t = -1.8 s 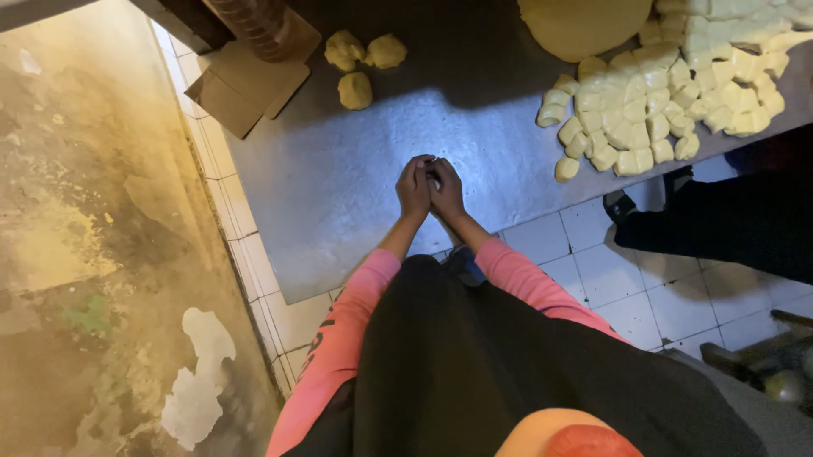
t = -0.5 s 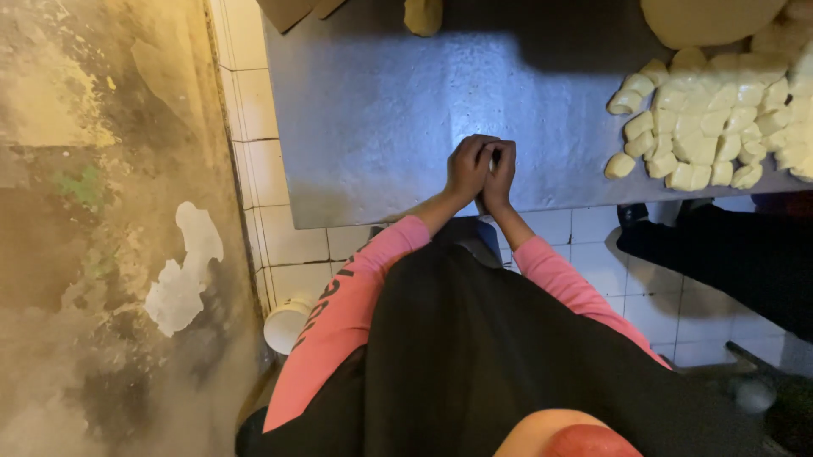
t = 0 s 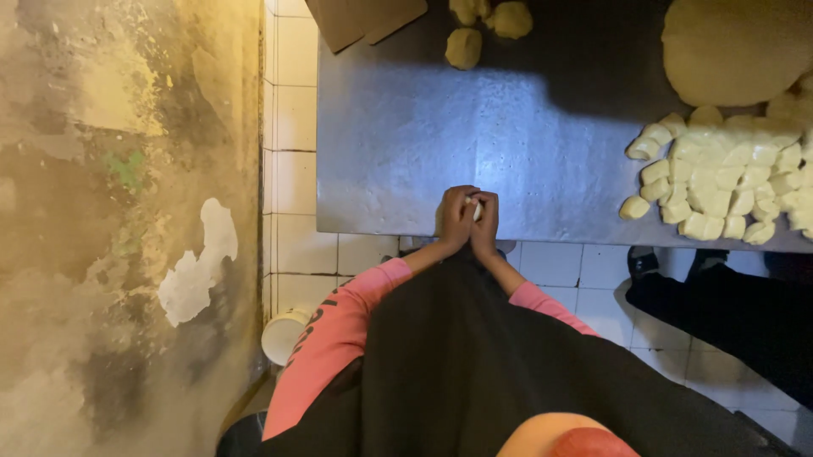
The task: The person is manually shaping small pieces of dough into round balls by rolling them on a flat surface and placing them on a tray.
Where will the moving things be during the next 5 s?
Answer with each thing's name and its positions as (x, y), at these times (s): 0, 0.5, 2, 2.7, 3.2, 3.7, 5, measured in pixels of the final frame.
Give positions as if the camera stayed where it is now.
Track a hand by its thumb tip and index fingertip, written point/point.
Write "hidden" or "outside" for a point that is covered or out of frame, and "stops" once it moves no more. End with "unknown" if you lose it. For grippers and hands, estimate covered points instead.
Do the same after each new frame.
small pale dough ball: (474, 208) (491, 203) hidden hidden hidden hidden hidden
small pale dough ball: (464, 48) (464, 48) (489, 74) (542, 150) (501, 151) (548, 152) (514, 196)
left hand: (475, 199)/(475, 191) (495, 223)/(499, 187) unknown
right hand: (467, 201)/(474, 196) (513, 165)/(518, 161) (501, 98)/(499, 83) (534, 163)/(544, 141) (501, 143)/(501, 142) (543, 140)/(545, 136) (515, 199)/(513, 190)

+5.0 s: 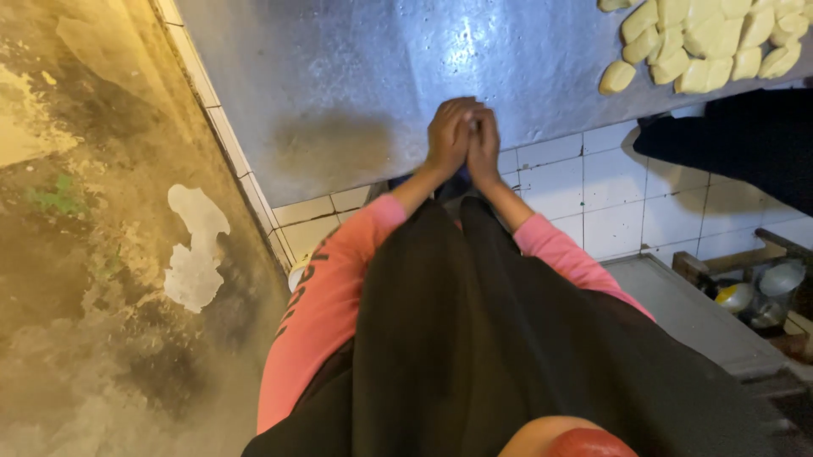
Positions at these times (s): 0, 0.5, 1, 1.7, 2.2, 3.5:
small pale dough ball: (469, 126) (429, 111) (465, 71) (491, 96) (475, 150) (474, 111)
left hand: (467, 112)/(477, 106) (417, 104)/(427, 85) (459, 57)/(468, 42) (488, 83)/(497, 72) (468, 136)/(478, 123) (462, 108)/(470, 89)
right hand: (473, 127)/(468, 117) (423, 103)/(423, 94) (466, 55)/(466, 55) (488, 81)/(491, 82) (464, 138)/(474, 131) (465, 99)/(474, 94)

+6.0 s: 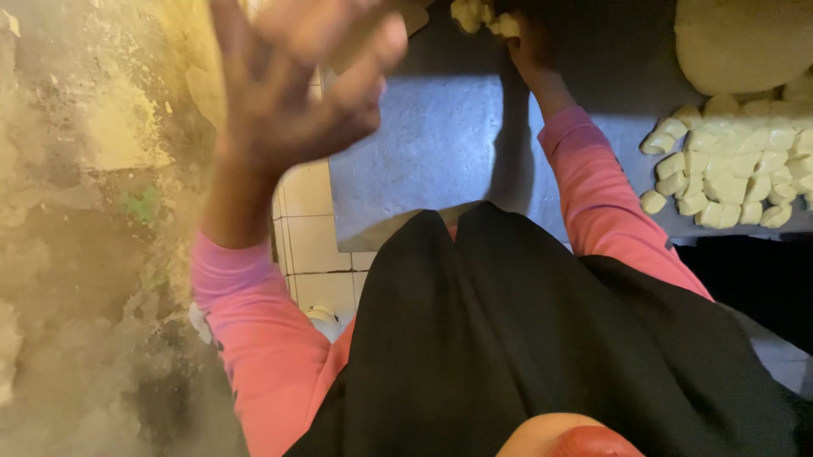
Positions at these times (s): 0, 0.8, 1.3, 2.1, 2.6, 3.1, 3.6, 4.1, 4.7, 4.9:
small pale dough ball: (507, 25) (500, 176) (487, 176) (477, 213) (465, 164) (460, 182) (456, 201) (456, 168) (490, 160) (462, 191)
left hand: (369, 56)/(394, 15) (475, 185)/(482, 166) (498, 175)/(503, 158) (477, 206)/(485, 193) (457, 134)/(463, 134) (489, 175)/(498, 166) (452, 195)/(457, 181) (440, 158)/(450, 145) (476, 143)/(486, 141) (447, 186)/(454, 167)
right hand: (512, 37)/(518, 8) (497, 203)/(508, 156) (494, 172)/(493, 175) (477, 212)/(473, 203) (467, 137)/(465, 131) (488, 176)/(490, 169) (449, 196)/(448, 187) (444, 157)/(448, 154) (489, 147)/(486, 143) (450, 182)/(454, 177)

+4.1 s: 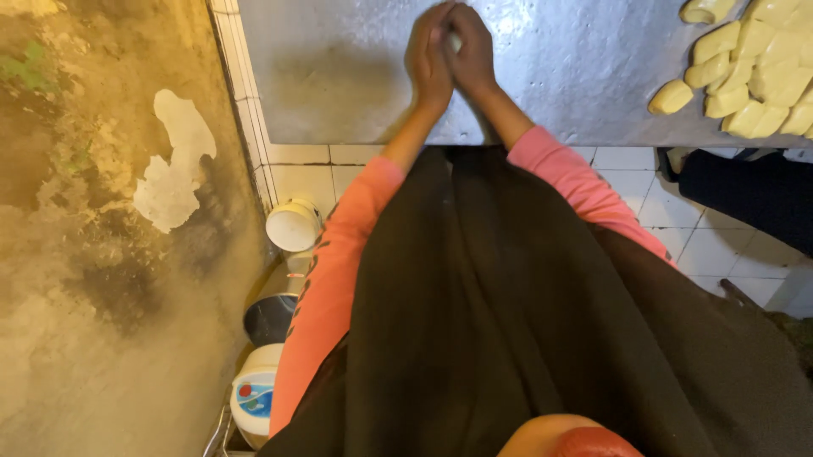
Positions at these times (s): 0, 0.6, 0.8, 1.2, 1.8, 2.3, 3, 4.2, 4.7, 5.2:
small pale dough ball: (453, 42) (497, 28) (459, 75) (478, 85) (506, 100) (469, 108) (466, 86) hidden hidden hidden
left hand: (433, 29)/(448, 9) (484, 6)/(498, 3) (442, 72)/(452, 44) (507, 27)/(520, 11) (502, 90)/(504, 65) (464, 104)/(469, 77) (445, 66)/(463, 44) unknown
right hand: (440, 29)/(445, 23) (500, 10)/(498, 5) (447, 66)/(453, 58) (509, 27)/(511, 27) (500, 87)/(505, 82) (457, 102)/(468, 87) (469, 73)/(469, 60) outside outside outside

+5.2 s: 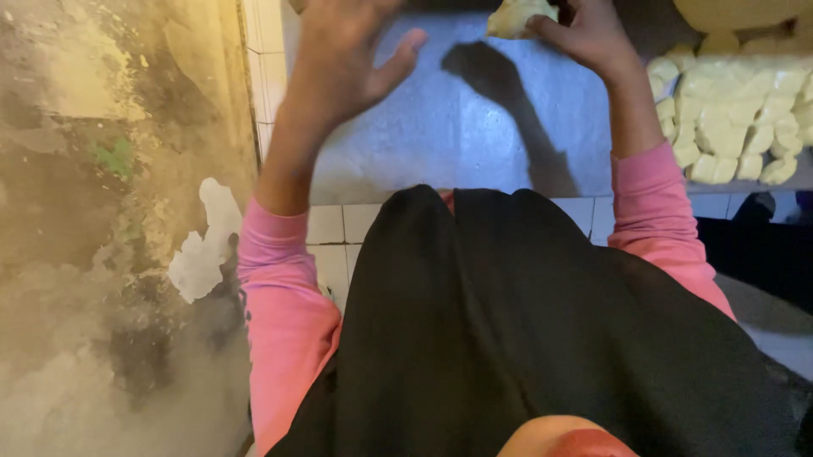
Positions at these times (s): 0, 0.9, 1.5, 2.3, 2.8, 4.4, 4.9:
small pale dough ball: (521, 18) hidden hidden (458, 84) (513, 124) hidden (455, 95)
right hand: (536, 15)/(538, 4) (466, 97)/(458, 100) (470, 82)/(465, 79) (465, 75)/(462, 72) (503, 117)/(509, 115) (483, 104)/(485, 101) unknown

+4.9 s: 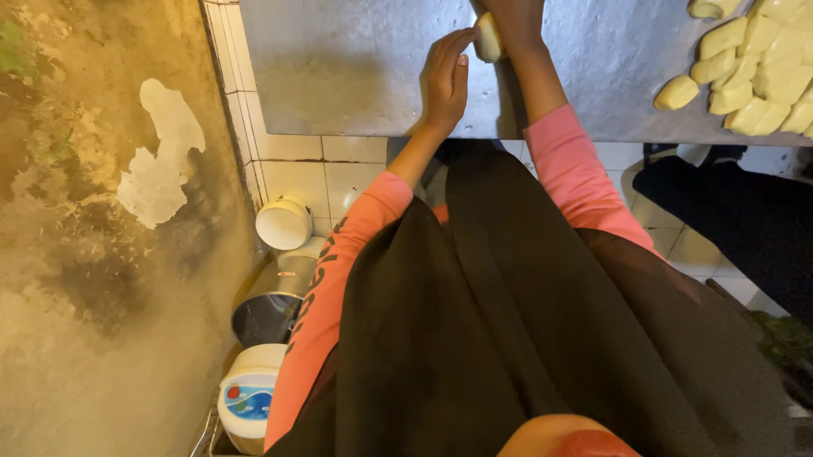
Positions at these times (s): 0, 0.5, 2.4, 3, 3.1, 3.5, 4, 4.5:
small pale dough ball: (489, 37) (495, 45) (491, 94) (509, 73) (474, 63) (522, 133) (456, 123) (491, 86)
left hand: (461, 54)/(473, 33) (467, 59)/(478, 41) (492, 84)/(500, 65) (505, 49)/(515, 51) (469, 48)/(479, 46) (520, 105)/(528, 105) (454, 113)/(461, 106) (477, 72)/(489, 68)

